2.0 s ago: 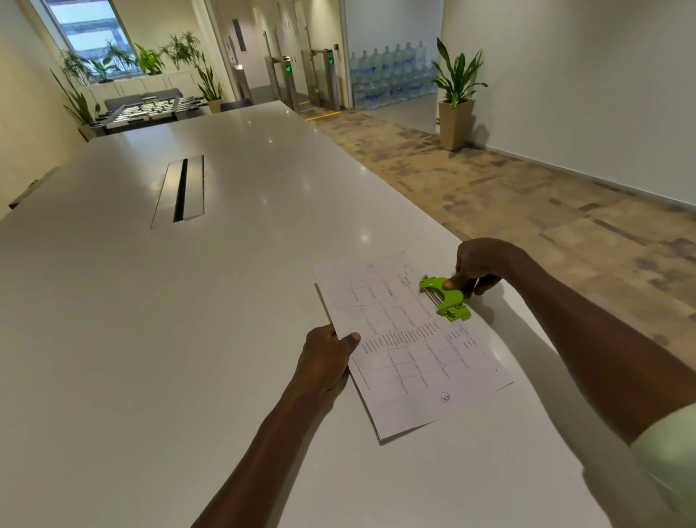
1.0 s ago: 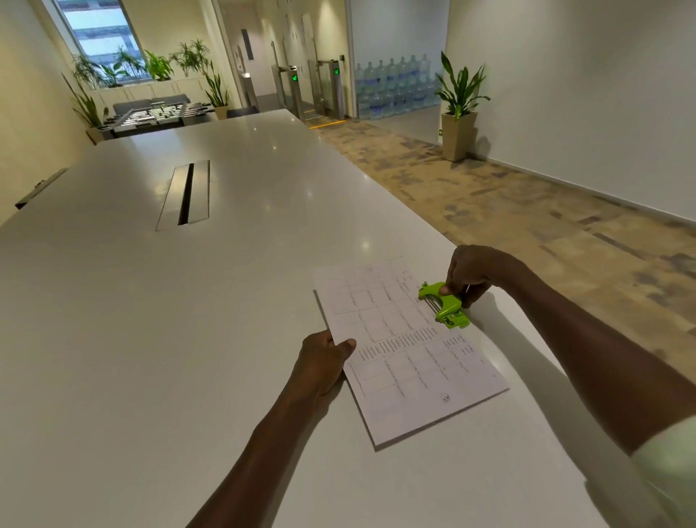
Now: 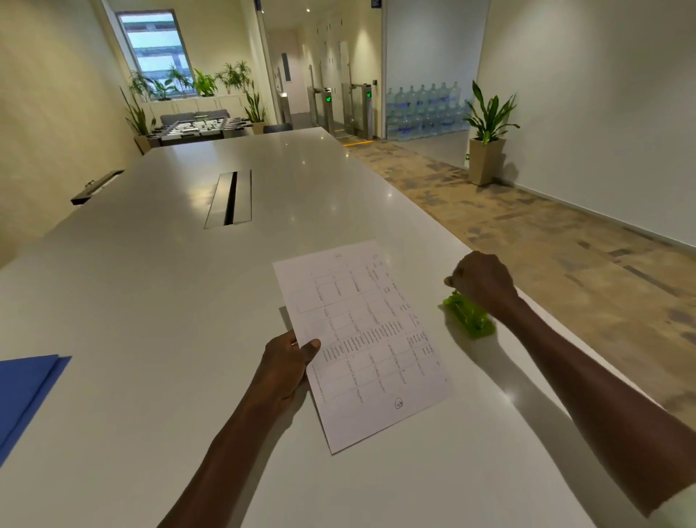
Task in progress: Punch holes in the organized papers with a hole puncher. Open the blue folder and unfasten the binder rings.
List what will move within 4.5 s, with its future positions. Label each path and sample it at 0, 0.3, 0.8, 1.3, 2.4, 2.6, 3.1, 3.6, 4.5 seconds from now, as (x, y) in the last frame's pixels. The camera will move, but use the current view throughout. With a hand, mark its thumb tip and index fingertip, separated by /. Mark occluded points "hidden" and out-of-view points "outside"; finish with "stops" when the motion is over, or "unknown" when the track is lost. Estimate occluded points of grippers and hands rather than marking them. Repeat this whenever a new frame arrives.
stack of printed white papers: (359, 343) (316, 348) (265, 382) (253, 394) (228, 337) (239, 376) (242, 392) (236, 393) (190, 409)
left hand: (317, 341)/(319, 330) (269, 351)/(272, 338) (204, 367)/(204, 386) (193, 374)/(189, 380) (160, 332)/(154, 326) (178, 362)/(168, 360) (181, 383)/(178, 389) (179, 383)/(165, 400) (64, 415)/(60, 404)
right hand: (445, 283)/(460, 284) (368, 309)/(369, 314) (319, 348)/(322, 351) (308, 359)/(308, 364) (301, 319)/(299, 322) (301, 347)/(305, 349) (298, 367)/(301, 367) (298, 362)/(313, 380) (160, 390)/(159, 399)

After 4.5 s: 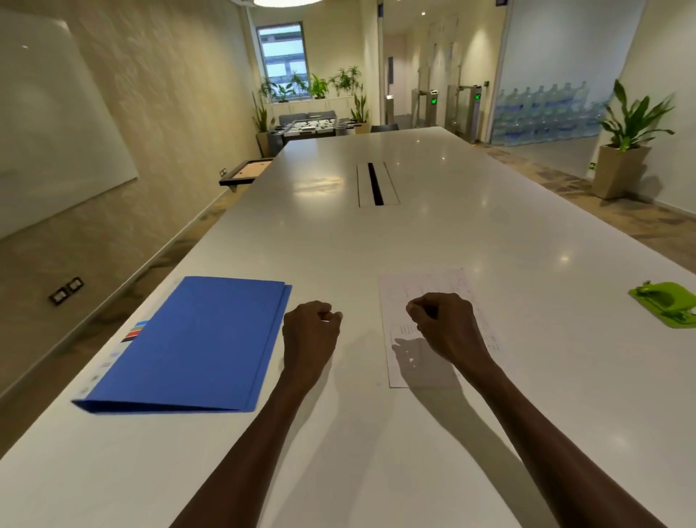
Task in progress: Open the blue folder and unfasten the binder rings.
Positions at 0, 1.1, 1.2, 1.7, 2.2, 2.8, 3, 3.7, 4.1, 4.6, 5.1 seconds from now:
blue ring binder folder: (196, 346) (196, 346) (196, 346) (209, 339) (191, 345) (158, 342) (152, 346) (158, 351) (145, 353) (137, 353) (139, 351)
left hand: (337, 311)/(328, 306) (224, 391)/(220, 356) (227, 406)/(228, 361) (212, 390)/(214, 382) (85, 320)/(78, 314) outside (11, 377)/outside (37, 404)/(18, 419) (71, 391)/(38, 383) (102, 362)/(107, 345) (132, 348)/(136, 342)
right hand: (413, 305)/(408, 312) (276, 371)/(262, 367) (279, 378)/(261, 371) (274, 374)/(272, 376) (272, 383)/(270, 383) (274, 374)/(276, 382) (277, 373)/(277, 383) (270, 370)/(269, 375) (274, 371)/(270, 380) (216, 369)/(214, 381) (148, 347)/(148, 347)

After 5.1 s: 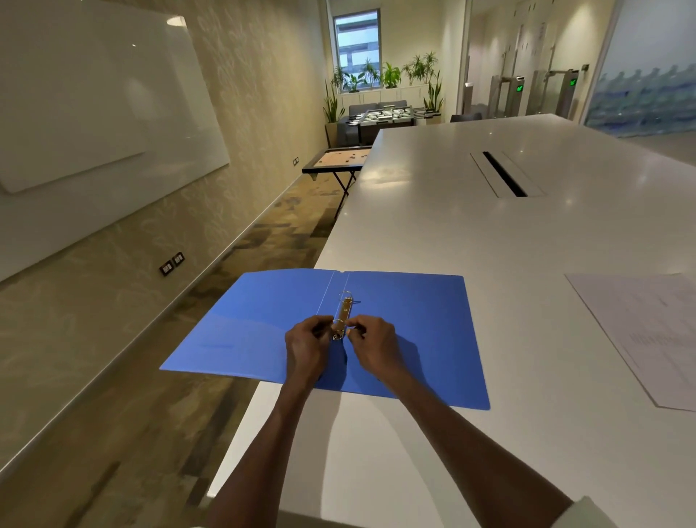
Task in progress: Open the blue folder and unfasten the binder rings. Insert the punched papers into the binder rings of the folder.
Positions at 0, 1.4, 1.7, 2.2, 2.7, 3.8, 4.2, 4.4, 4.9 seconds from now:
stack of printed white papers: (648, 337) (648, 337) (648, 337) (648, 337) (648, 337) (648, 337) (668, 343) stops
left hand: (331, 326)/(332, 320) (332, 321)/(333, 324) (332, 323)/(331, 325) (333, 325)/(329, 324) (364, 307)/(359, 298) (621, 324)/(591, 312) (656, 355)/(618, 338) (657, 357)/(621, 336) (647, 353)/(623, 338)
right hand: (352, 327)/(347, 327) (348, 318)/(346, 327) (350, 320)/(348, 328) (362, 323)/(352, 323) (415, 324)/(405, 321) outside outside outside (695, 346)/outside

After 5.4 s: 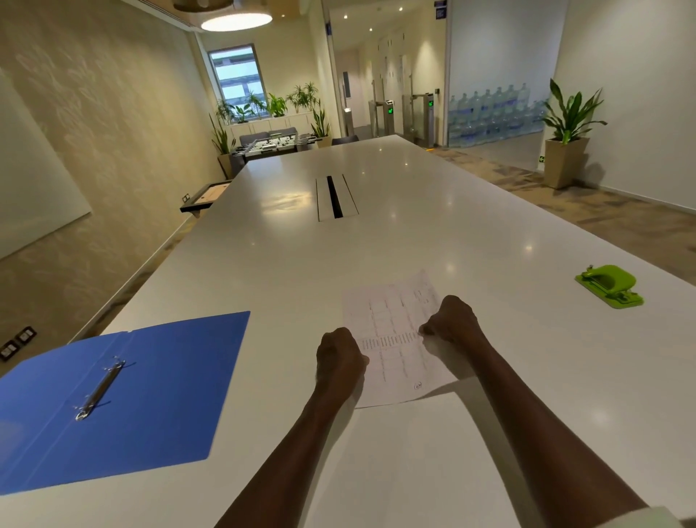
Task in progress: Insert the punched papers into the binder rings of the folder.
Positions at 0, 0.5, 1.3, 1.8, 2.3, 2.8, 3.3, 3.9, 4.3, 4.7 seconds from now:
stack of printed white papers: (394, 340) (377, 267) (396, 239) (404, 258) (396, 255) (394, 285) (393, 269) (405, 273) (396, 244) (399, 260)
left hand: (362, 358)/(351, 355) (350, 274)/(336, 269) (338, 269)/(335, 262) (339, 246)/(336, 239) (332, 253)/(321, 245) (344, 310)/(334, 305) (325, 274)/(319, 261) (335, 221)/(307, 177) (365, 254)/(355, 243) (372, 288)/(360, 279)
right hand: (419, 331)/(438, 323) (415, 276)/(419, 257) (419, 250)/(482, 184) (435, 220)/(446, 182) (453, 223)/(464, 210) (441, 294)/(449, 284) (444, 267)/(502, 214) (428, 245)/(429, 242) (429, 249)/(433, 238) (425, 289)/(435, 276)

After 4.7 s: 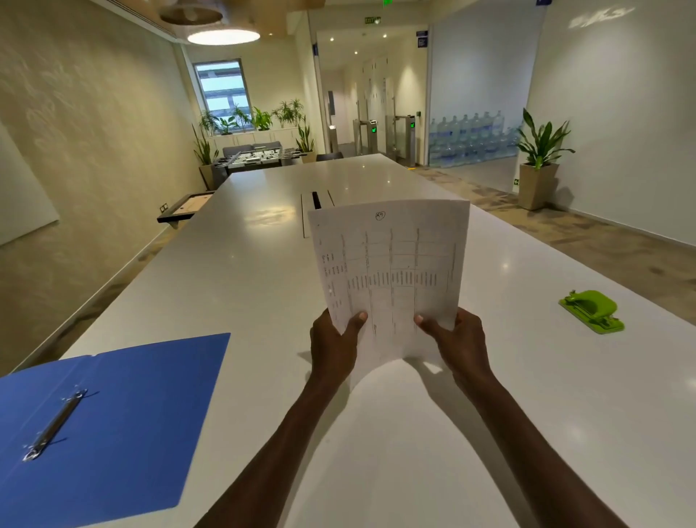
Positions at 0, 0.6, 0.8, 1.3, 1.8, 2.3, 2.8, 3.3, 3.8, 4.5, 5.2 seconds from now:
stack of printed white papers: (390, 283) (326, 280) (274, 306) (153, 355) (89, 397) (66, 411) (70, 410) (66, 414) (65, 417) (76, 428) (71, 428)
left hand: (362, 312)/(350, 302) (302, 302)/(297, 288) (260, 319)/(258, 303) (151, 363)/(161, 348) (79, 367)/(87, 373) (66, 378)/(61, 395) (67, 379)/(63, 392) (44, 419)/(47, 421) (28, 435)/(37, 431) (40, 439)/(43, 429) (5, 442)/(13, 445)
right hand: (417, 314)/(426, 301) (368, 313)/(374, 294) (321, 299)/(334, 289) (216, 337)/(230, 326) (153, 369)/(166, 352) (126, 381)/(144, 365) (133, 380)/(151, 366) (138, 380)/(158, 367) (138, 382)/(159, 367) (156, 392)/(177, 384) (61, 408)/(64, 415)

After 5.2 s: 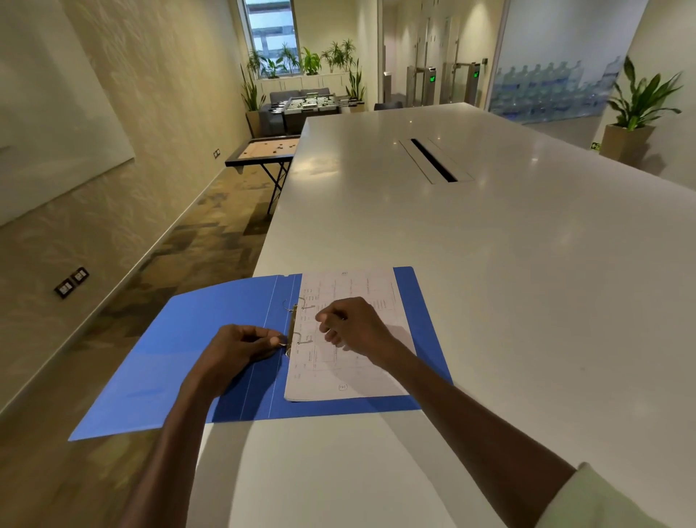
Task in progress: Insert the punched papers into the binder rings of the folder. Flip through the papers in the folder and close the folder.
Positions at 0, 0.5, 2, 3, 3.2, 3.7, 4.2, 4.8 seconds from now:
stack of printed white papers: (348, 335) (348, 335) (348, 335) (348, 335) (350, 329) (345, 323) (338, 314) (338, 319)
left hand: (277, 338)/(283, 342) (275, 338)/(282, 336) (282, 338)/(285, 335) (344, 362)/(327, 332) (342, 361)/(329, 332) (343, 356)/(339, 336) (351, 311)/(353, 317) (351, 314)/(352, 321)
right hand: (323, 314)/(320, 321) (304, 328)/(306, 340) (301, 337)/(308, 344) (367, 374)/(412, 336) (375, 373)/(400, 348) (367, 331)/(396, 307) (333, 349)/(349, 318) (348, 341)/(368, 315)

